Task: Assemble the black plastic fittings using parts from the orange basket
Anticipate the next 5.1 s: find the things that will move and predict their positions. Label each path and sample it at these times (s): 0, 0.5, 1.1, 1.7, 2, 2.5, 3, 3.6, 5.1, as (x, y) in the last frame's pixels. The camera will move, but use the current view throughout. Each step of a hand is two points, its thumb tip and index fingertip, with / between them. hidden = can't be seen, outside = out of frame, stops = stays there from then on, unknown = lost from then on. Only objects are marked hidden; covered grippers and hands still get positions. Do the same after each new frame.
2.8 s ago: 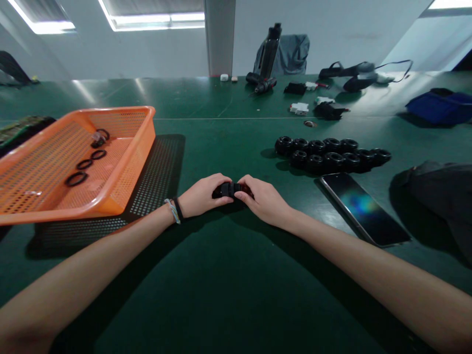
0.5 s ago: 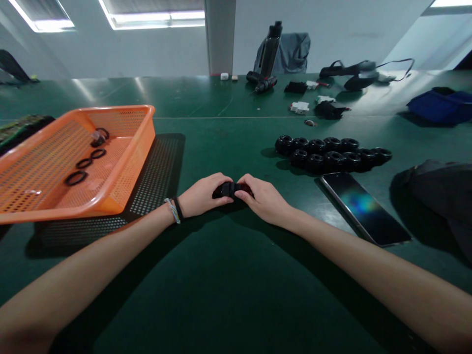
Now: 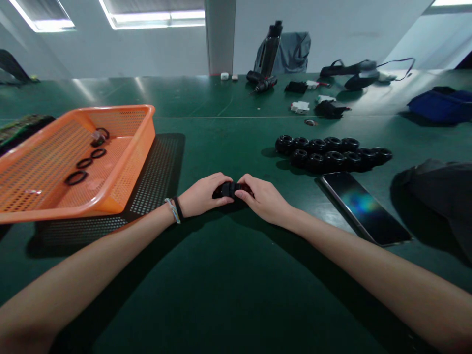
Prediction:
right hand: (236, 191)/(239, 193) (235, 190)/(239, 194) (236, 193)/(235, 189) (237, 192)/(235, 188) (237, 191)/(235, 188) (236, 195)/(233, 185) (237, 194)/(234, 187) (236, 193)/(235, 187) (235, 192)/(236, 192)

